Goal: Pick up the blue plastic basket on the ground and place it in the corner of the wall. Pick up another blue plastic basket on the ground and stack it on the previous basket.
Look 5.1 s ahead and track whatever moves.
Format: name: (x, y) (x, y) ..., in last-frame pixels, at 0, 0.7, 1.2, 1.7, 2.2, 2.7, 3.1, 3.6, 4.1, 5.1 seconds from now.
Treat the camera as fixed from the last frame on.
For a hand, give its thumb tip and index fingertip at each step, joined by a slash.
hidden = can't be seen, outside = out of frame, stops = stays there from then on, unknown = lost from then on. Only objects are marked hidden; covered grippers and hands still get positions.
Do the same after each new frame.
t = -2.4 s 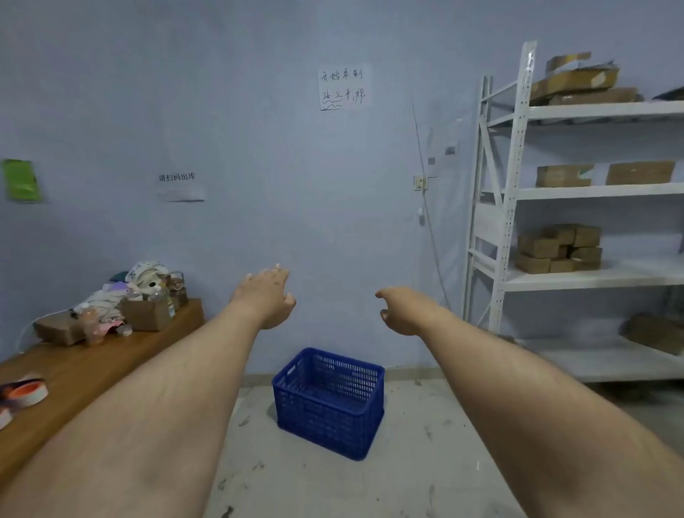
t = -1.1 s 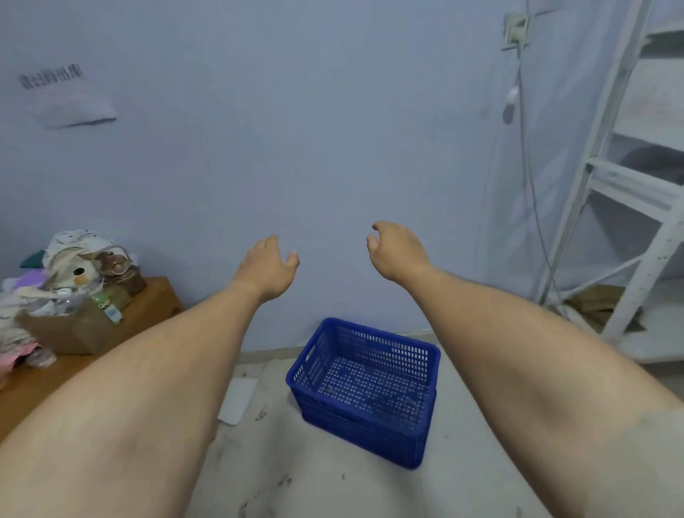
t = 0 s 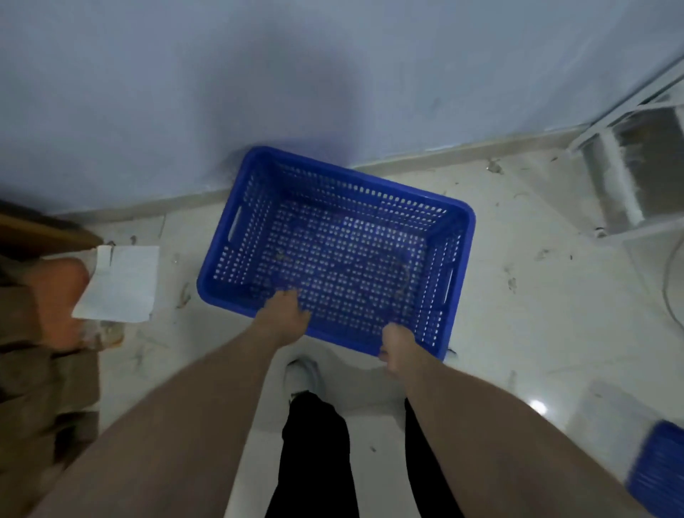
blue plastic basket: (338, 254) (338, 242) (341, 219) (529, 406) stops
blue plastic basket: (660, 470) (660, 470) (660, 470) (660, 470) (660, 470) (660, 470) (660, 470) (660, 470) (660, 470) outside
left hand: (307, 308)/(298, 296) (300, 332)/(308, 305) (302, 298)/(309, 289) (413, 48)/(398, 71) unknown
right hand: (382, 334)/(378, 333) (396, 308)/(394, 309) (424, 254)/(428, 254) outside/(599, 27) unknown

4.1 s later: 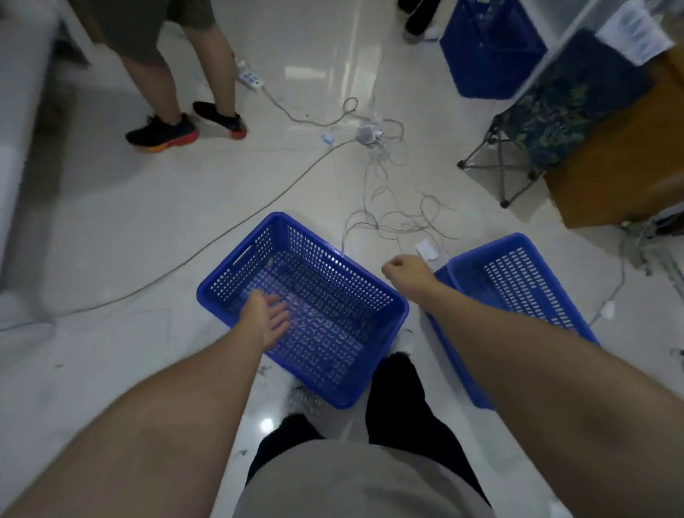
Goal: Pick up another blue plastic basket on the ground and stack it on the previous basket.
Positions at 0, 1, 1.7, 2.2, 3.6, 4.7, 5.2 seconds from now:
blue plastic basket: (305, 308) (289, 312) (126, 387) outside outside outside outside
left hand: (264, 294)/(278, 301) (265, 352)/(260, 354) outside outside unknown
right hand: (388, 269)/(383, 277) (342, 266)/(345, 263) (33, 289)/(40, 280) unknown

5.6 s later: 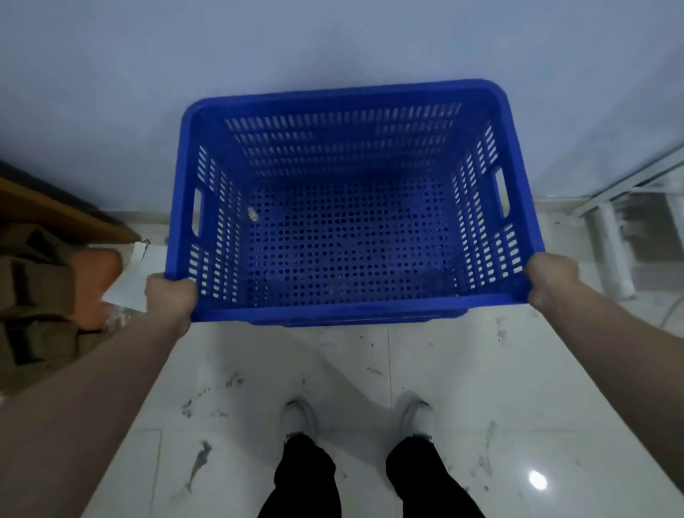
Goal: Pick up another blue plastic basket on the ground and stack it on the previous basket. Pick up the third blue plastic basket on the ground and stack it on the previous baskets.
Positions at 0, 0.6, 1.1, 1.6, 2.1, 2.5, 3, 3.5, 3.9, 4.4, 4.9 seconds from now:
blue plastic basket: (353, 214) (349, 214) (350, 216) (357, 226) (356, 214) (357, 216) (356, 218) (355, 219) (355, 235) stops
left hand: (193, 287)/(184, 276) (198, 286)/(181, 258) (238, 287)/(215, 259) (253, 314)/(265, 314) (244, 309)/(261, 295) (270, 317)/(263, 308) (267, 319)/(261, 302) (330, 338)/(316, 309) (398, 212)/(390, 241) outside unknown
right hand: (529, 270)/(521, 261) (513, 293)/(529, 276) (485, 288)/(502, 271) (469, 328)/(463, 319) (469, 317)/(457, 312) (464, 323)/(456, 313) (473, 345)/(456, 313) (389, 337)/(383, 304) (468, 237)/(461, 221) unknown

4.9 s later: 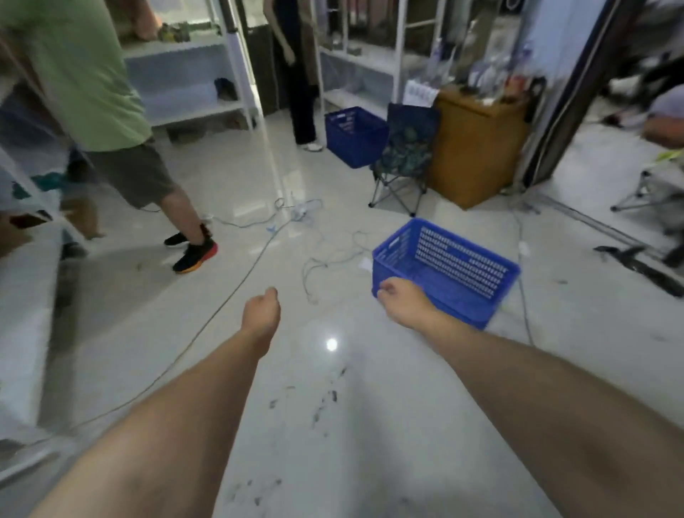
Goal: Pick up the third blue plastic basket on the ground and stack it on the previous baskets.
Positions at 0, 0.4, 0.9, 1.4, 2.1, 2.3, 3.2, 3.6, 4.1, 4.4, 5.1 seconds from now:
blue plastic basket: (447, 274) (447, 274) (447, 274) (447, 274) (438, 269) (430, 264) (275, 241) (160, 298) outside outside hidden
left hand: (275, 292)/(284, 308) (426, 234)/(428, 247) (448, 197)/(451, 194) (435, 220)/(438, 218) (422, 277)/(419, 277) (415, 277)/(412, 278) (308, 299)/(292, 303) (227, 355)/(209, 369) outside outside unknown
right hand: (379, 291)/(378, 289) (519, 272)/(513, 273) (542, 205)/(540, 213) (497, 207)/(500, 208) (467, 246)/(468, 245) (456, 235)/(458, 235) (244, 163)/(242, 156) (64, 213)/(56, 212) outside unknown

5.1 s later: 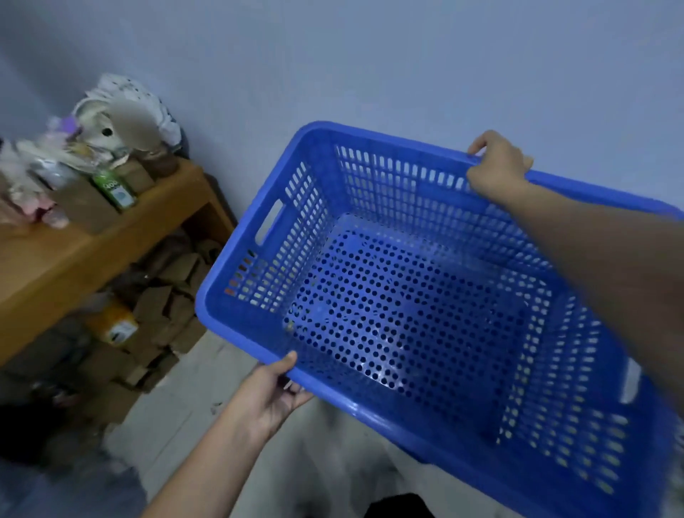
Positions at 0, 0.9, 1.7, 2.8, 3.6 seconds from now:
blue plastic basket: (427, 315) (413, 284) (399, 269) (400, 264) (393, 266)
left hand: (300, 356)/(300, 349) (284, 266)/(282, 275) (268, 234)/(260, 233) (265, 230)/(256, 224) (331, 321)/(319, 303)
right hand: (486, 178)/(472, 157) (488, 269)/(487, 263) (558, 369)/(599, 361) (552, 375)/(600, 359) (345, 320)/(372, 343)

